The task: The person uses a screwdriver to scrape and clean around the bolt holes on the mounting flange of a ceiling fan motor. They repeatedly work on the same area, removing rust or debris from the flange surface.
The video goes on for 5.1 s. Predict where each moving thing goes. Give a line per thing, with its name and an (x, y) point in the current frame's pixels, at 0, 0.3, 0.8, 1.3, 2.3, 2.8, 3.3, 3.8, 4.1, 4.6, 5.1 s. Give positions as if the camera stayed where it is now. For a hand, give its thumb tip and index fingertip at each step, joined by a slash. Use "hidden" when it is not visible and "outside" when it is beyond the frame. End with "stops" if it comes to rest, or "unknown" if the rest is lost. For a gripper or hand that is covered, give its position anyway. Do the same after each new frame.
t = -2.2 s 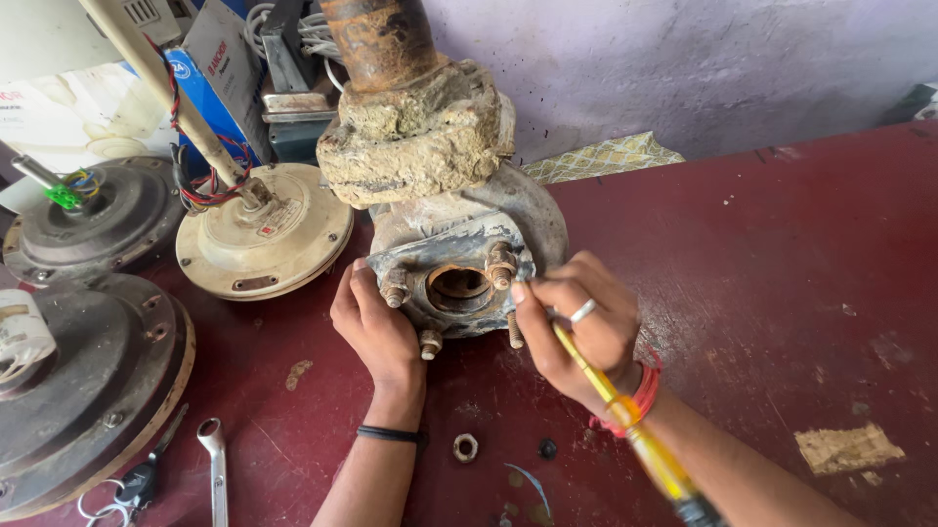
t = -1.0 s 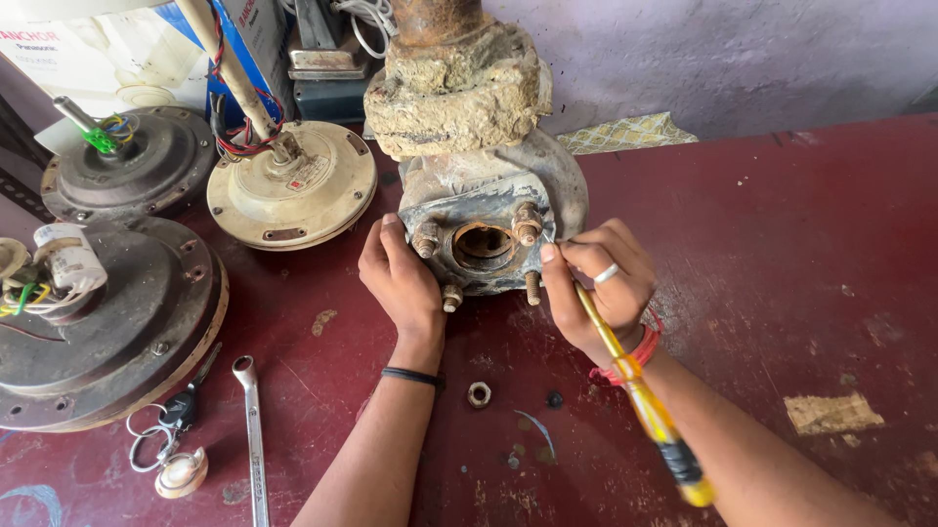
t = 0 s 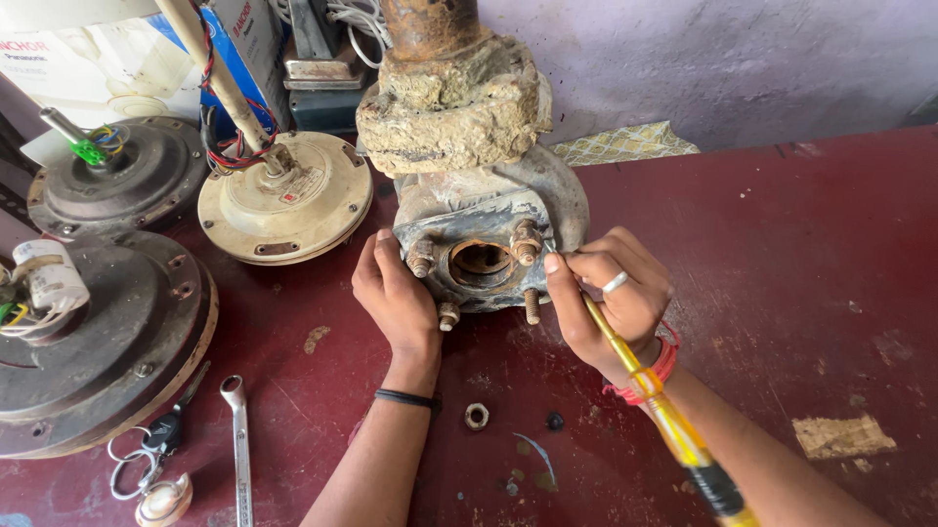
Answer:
yellow-handled screwdriver: (648, 386) (652, 386) (621, 395) (626, 389) (636, 381) (648, 381) (634, 389) (631, 389) (636, 383) (636, 380) (626, 383)
right hand: (555, 253)/(570, 275) (554, 252)/(570, 272) (527, 262)/(541, 269) (536, 260)/(550, 265) (539, 254)/(554, 262) (541, 248)/(559, 264) (536, 256)/(555, 274) (541, 252)/(556, 275) (544, 249)/(559, 269) (542, 251)/(556, 255) (540, 253)/(555, 260)

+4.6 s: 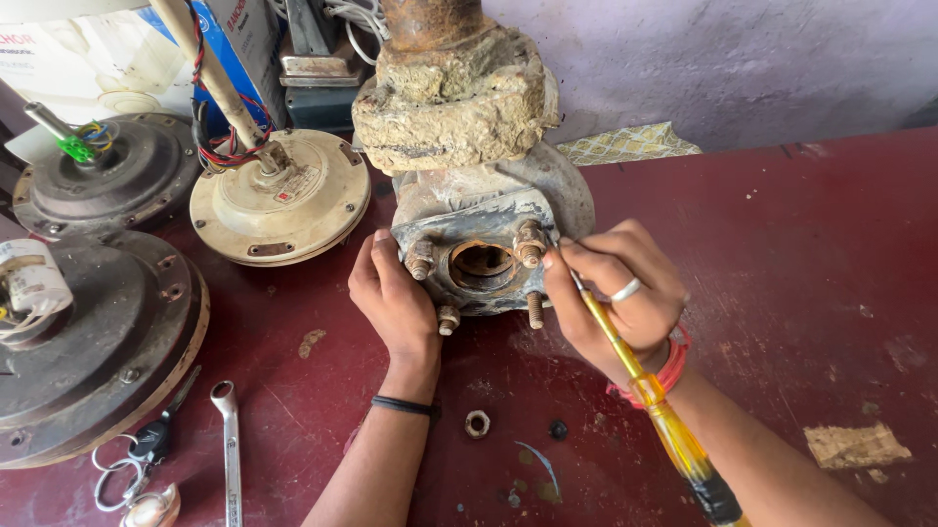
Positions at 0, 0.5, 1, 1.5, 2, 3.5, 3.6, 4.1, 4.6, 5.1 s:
yellow-handled screwdriver: (648, 391) (636, 394) (649, 389) (626, 400) (631, 405) (646, 412) (632, 408) stops
left hand: (379, 232)/(400, 260) (380, 234)/(404, 254) (377, 235)/(403, 255) (379, 235)/(405, 254) (378, 234)/(399, 260) (504, 224)/(507, 189) (487, 230)/(507, 192) (474, 237)/(502, 193) (462, 239)/(486, 201) (465, 242)/(485, 201)
right hand: (547, 255)/(562, 259) (545, 256)/(561, 264) (550, 244)/(565, 259) (539, 262)/(555, 273) (541, 264)/(555, 272) (571, 258)/(589, 261) (553, 264)/(571, 263) (551, 260)/(566, 271) stops

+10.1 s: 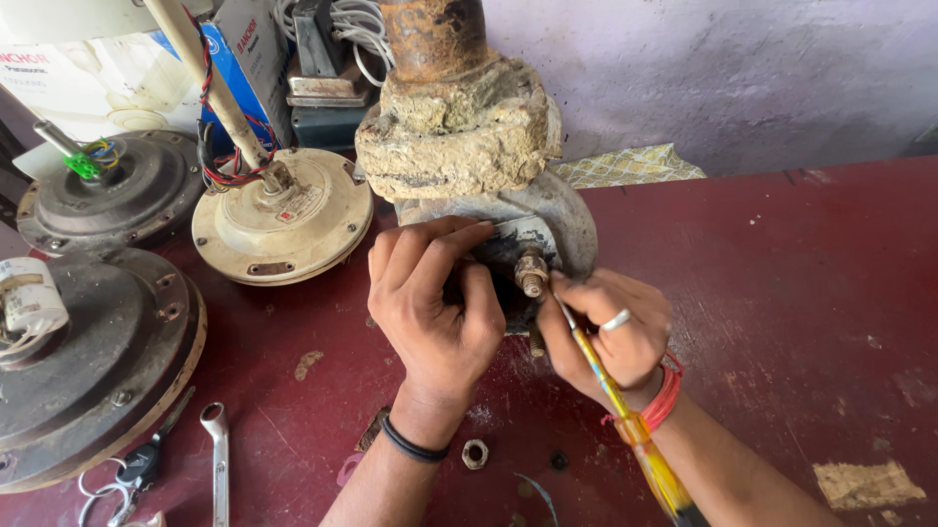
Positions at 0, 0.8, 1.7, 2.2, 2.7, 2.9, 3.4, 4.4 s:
yellow-handled screwdriver: (633, 429) (635, 424) (729, 361) (755, 317) (785, 263) (780, 275) (668, 423) (638, 437)
left hand: (465, 263)/(483, 231) (524, 268)/(512, 217) (494, 254)/(501, 220) (516, 243)/(508, 214) (534, 232)/(493, 225) (540, 232)/(493, 231) (533, 230)/(488, 237) (535, 226)/(490, 241)
right hand: (545, 280)/(561, 293) (558, 285)/(561, 277) (549, 251)/(563, 235) (566, 257)/(572, 254) (589, 253)/(588, 243) (589, 269)/(584, 253) (567, 284)/(581, 291) (558, 286)/(573, 297)

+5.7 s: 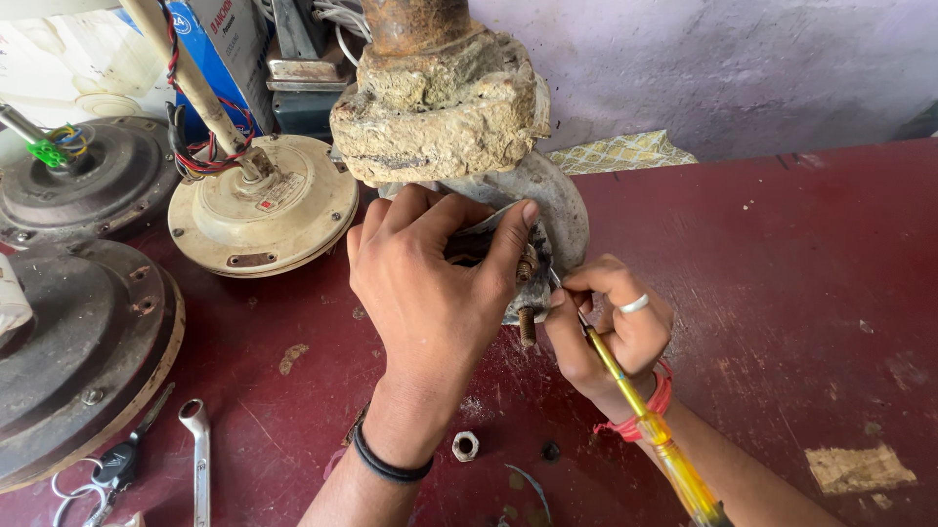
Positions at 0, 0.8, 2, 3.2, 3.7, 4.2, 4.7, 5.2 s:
yellow-handled screwdriver: (654, 429) (605, 416) hidden hidden hidden outside hidden hidden
left hand: (530, 210)/(480, 222) (527, 210)/(485, 224) (542, 139)/(492, 157) (462, 302)/(459, 278) (483, 352)/(499, 347) (530, 353)/(558, 324) (558, 341)/(562, 317) (542, 326)/(557, 310)
right hand: (560, 284)/(570, 285) (541, 285)/(560, 290) outside (765, 294)/(748, 270) (584, 430)/(522, 408) (675, 433)/(669, 426) (716, 323)/(683, 306) (575, 282)/(577, 277)

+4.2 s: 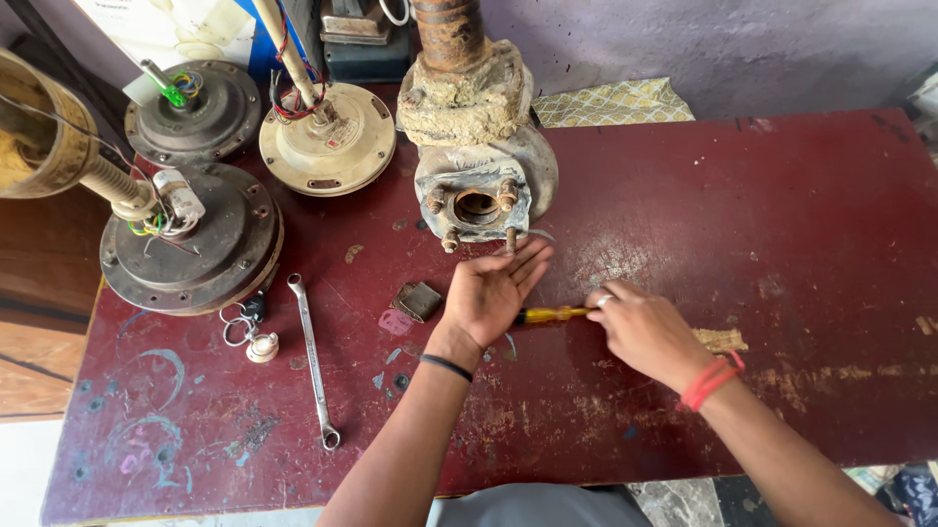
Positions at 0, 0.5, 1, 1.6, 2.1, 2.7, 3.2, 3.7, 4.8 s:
yellow-handled screwdriver: (566, 313) (687, 208) (576, 167) (551, 151) (566, 148) (594, 131) (579, 141) (576, 137) (592, 146)
left hand: (510, 254)/(531, 240) (530, 251)/(535, 236) (522, 242)/(533, 233) (522, 237)/(535, 235) (522, 235)/(536, 234) (525, 241)/(537, 228) (525, 234)/(538, 238) (526, 234)/(539, 232) (527, 242)/(538, 236)
right hand: (602, 315)/(601, 313) (615, 238)/(601, 228) (538, 211)/(541, 208) (530, 197)/(540, 191) (536, 199)/(542, 194) (542, 187)/(551, 183) (541, 198)/(548, 197) (537, 202)/(543, 198) (545, 213)/(550, 211)

